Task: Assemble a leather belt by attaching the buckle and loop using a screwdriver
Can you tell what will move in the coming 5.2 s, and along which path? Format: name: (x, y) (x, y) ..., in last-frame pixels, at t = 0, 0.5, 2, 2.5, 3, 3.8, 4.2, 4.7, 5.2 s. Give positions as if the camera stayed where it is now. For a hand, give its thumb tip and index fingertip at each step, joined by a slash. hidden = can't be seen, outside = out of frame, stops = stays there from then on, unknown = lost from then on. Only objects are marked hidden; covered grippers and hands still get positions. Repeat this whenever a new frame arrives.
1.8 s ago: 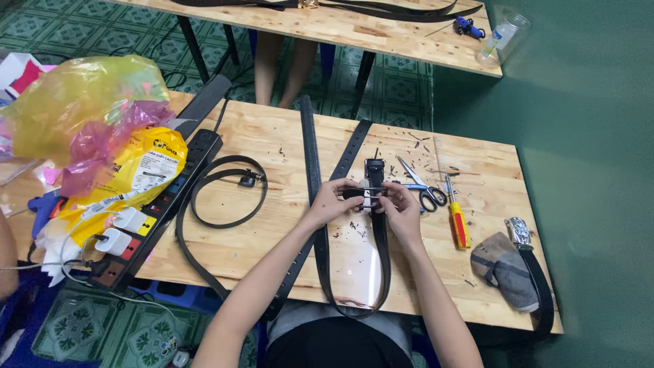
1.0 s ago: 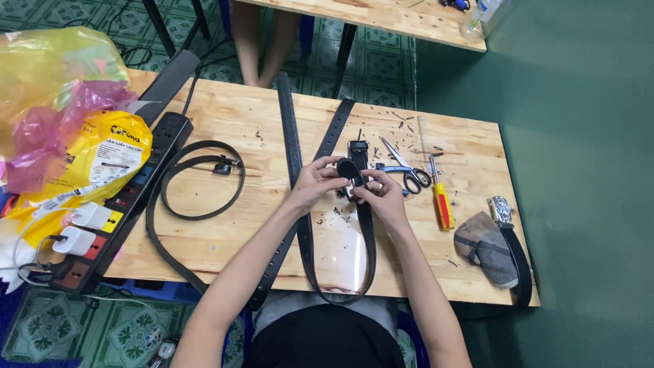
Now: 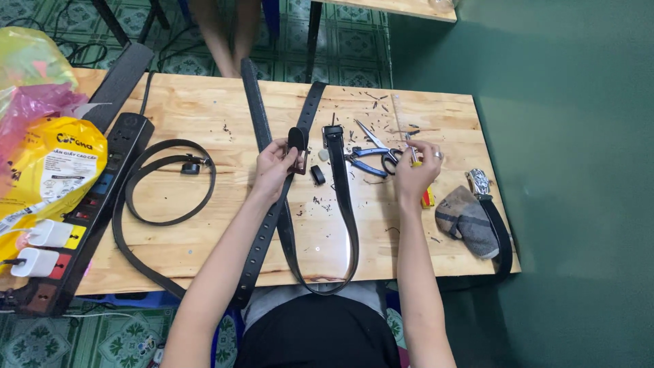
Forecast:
metal buckle with black leather tab: (297, 150) (302, 152) (309, 157) (311, 158) (307, 155) (285, 146) (288, 146) (294, 145) (308, 161)
left hand: (296, 147)/(294, 141) (302, 151)/(296, 132) (308, 156)/(306, 145) (309, 157)/(307, 147) (308, 156)/(306, 145) (285, 146)/(283, 137) (289, 145)/(286, 136) (292, 145)/(290, 135) (301, 150)/(308, 141)
right hand: (408, 151)/(405, 144) (395, 151)/(393, 143) (383, 153)/(376, 151) (379, 154)/(373, 153) (377, 154)/(371, 154) (413, 160)/(410, 155) stops

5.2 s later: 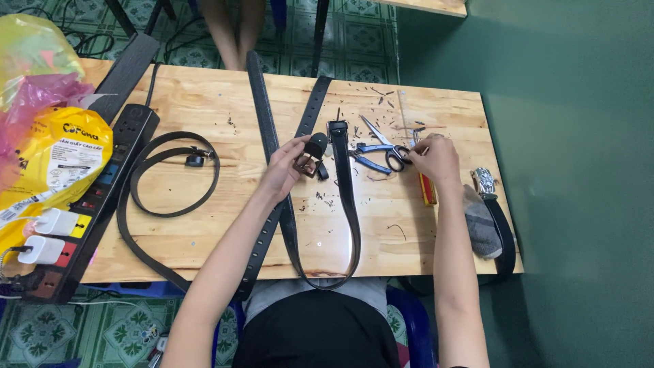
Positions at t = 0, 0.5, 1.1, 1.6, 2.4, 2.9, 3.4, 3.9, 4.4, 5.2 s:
metal buckle with black leather tab: (311, 155) (309, 156) (311, 160) (322, 175) (326, 179) (326, 186) (327, 187) (327, 186) (323, 186) (322, 184)
left hand: (304, 145)/(311, 136) (303, 146)/(309, 139) (311, 157)/(312, 145) (328, 167)/(327, 167) (327, 167)/(330, 166) (333, 183)/(333, 176) (335, 184)/(334, 177) (332, 182)/(333, 174) (333, 185)/(335, 176) (330, 180)/(331, 175)
right hand: (413, 155)/(412, 153) (411, 156)/(409, 153) (407, 146)/(411, 143) (346, 166)/(349, 160) (343, 170)/(345, 165) (339, 175)/(340, 167) (337, 179)/(340, 168) (339, 178)/(346, 166) (334, 189)/(340, 170) (335, 183)/(338, 170)

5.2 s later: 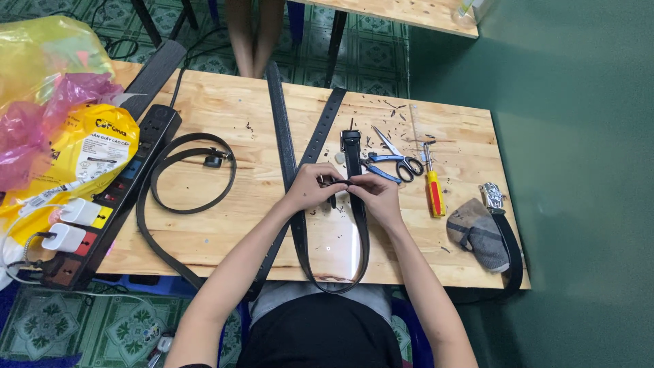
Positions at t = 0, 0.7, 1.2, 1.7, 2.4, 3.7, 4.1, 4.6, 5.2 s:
metal buckle with black leather tab: (335, 189) (335, 185) (336, 185) (334, 185) (334, 184) (347, 183) (364, 169) (372, 169) (361, 180)
left hand: (344, 185)/(345, 180) (341, 179)/(345, 177) (345, 182)/(348, 175) (343, 179)/(346, 175) (344, 178)/(347, 169) (344, 172)/(348, 167) (328, 155)/(332, 152) (327, 178)/(337, 168) (339, 172)/(343, 157)
right hand: (348, 189)/(352, 176) (348, 186)/(352, 175) (348, 185)/(353, 175) (347, 184)/(357, 185) (350, 179)/(359, 178) (351, 181)/(353, 170) (370, 170)/(366, 166) (387, 168)/(377, 161) (366, 177)/(363, 171)

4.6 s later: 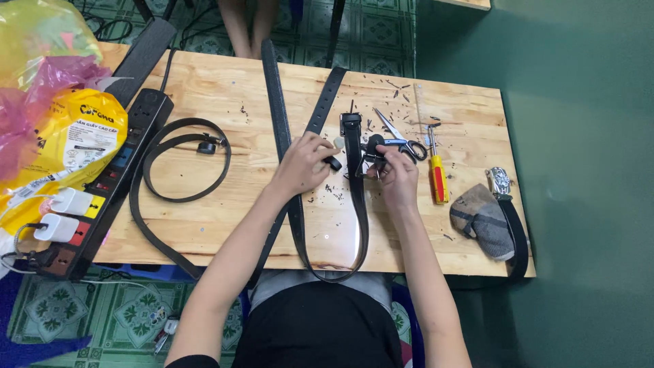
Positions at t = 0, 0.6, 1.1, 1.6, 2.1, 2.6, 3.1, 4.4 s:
metal buckle with black leather tab: (373, 155) (361, 167) (355, 171) (353, 175) (351, 178) (350, 178) (350, 169) (343, 180)
small black belt loop: (333, 163) (338, 160) (337, 156) (346, 155) (347, 161) (344, 164) stops
left hand: (326, 165)/(336, 155) (337, 159)/(342, 143) (336, 153)/(343, 142) (343, 158)/(349, 141) (343, 165)/(345, 153) (340, 165)/(344, 153) (338, 159)/(344, 147) (342, 164)/(350, 146)
right hand: (388, 154)/(378, 147) (366, 164)/(363, 158) (361, 167)/(360, 161) (359, 171)/(356, 166) (355, 172)/(355, 164) (351, 170)/(357, 166) (358, 166)/(362, 156) (343, 173)/(349, 154)

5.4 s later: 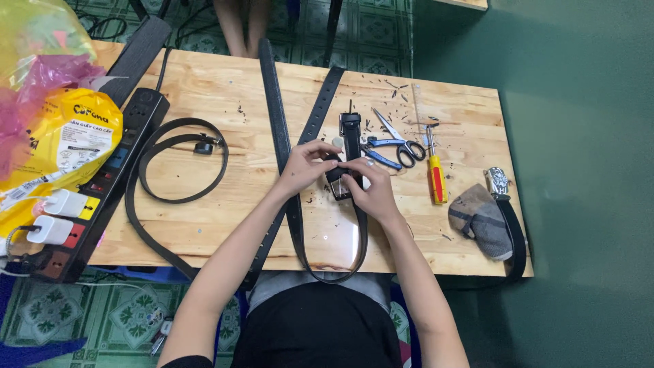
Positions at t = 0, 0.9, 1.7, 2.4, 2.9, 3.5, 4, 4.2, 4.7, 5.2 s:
metal buckle with black leather tab: (339, 181) (340, 180) (341, 178) (337, 178) (342, 182) (349, 176) (371, 176) (369, 175) (364, 175) (348, 180)
black perforated belt strap: (280, 217) (280, 217) (280, 217) (280, 217) (280, 217) (280, 217) (280, 217) (280, 218) (279, 191) (306, 205)
left hand: (338, 161)/(340, 147) (342, 162)/(342, 147) (334, 154)/(341, 150) (336, 165)/(339, 153) (341, 169)/(342, 152) (335, 152)/(337, 141) (319, 145)/(327, 138) (311, 157)/(307, 133) (311, 137)/(299, 116) (307, 230)/(304, 202)
right hand: (343, 173)/(337, 161) (338, 178)/(342, 170) (342, 177)/(345, 155) (341, 181)/(343, 175) (345, 176)/(354, 173) (350, 173)/(351, 169) (380, 168)/(384, 170) (377, 168)/(380, 168) (370, 166)/(371, 166) (352, 166)/(348, 163)

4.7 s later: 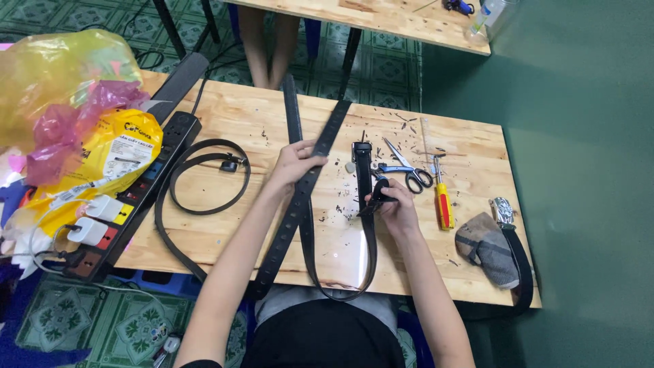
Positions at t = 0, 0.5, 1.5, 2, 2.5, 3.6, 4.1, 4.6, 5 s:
metal buckle with black leather tab: (376, 197) (361, 201) (397, 146) (365, 168) (372, 157) (382, 187) (380, 208) (378, 198) (374, 204)
black perforated belt strap: (296, 208) (321, 221) (327, 210) (332, 203) (327, 210) (312, 204) (332, 207) (349, 169) (350, 186)
left hand: (328, 161)/(319, 142) (321, 245)/(320, 219) (319, 190)/(314, 180) (331, 216)/(343, 203) (284, 273)/(291, 270) (328, 195)/(336, 185) (335, 218)/(345, 185) (359, 174)/(367, 159) (356, 189)/(363, 177)
right hand: (382, 189)/(383, 190) (366, 188)/(362, 185) (404, 133)/(402, 129) (367, 156)/(365, 149) (383, 138)/(366, 128) (377, 170)/(377, 167) (368, 190)/(364, 191) (372, 178)/(369, 179) (370, 188)/(366, 184)

